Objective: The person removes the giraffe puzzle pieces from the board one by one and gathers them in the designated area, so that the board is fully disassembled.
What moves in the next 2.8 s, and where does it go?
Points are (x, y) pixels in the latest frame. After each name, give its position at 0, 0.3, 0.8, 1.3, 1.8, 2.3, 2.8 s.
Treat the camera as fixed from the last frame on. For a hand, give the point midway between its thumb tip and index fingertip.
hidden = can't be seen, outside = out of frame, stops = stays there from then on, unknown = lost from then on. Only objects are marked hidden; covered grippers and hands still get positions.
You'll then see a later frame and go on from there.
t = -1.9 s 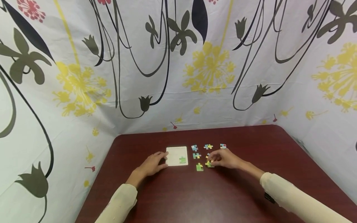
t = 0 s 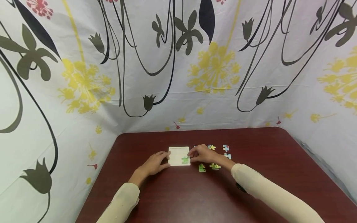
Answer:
green corner puzzle piece: (185, 160) (185, 160) (185, 159) (185, 159) (193, 159) (205, 159) (218, 162)
right hand: (193, 159) (189, 159) (188, 160) (189, 156) (198, 156) (209, 157) (223, 160)

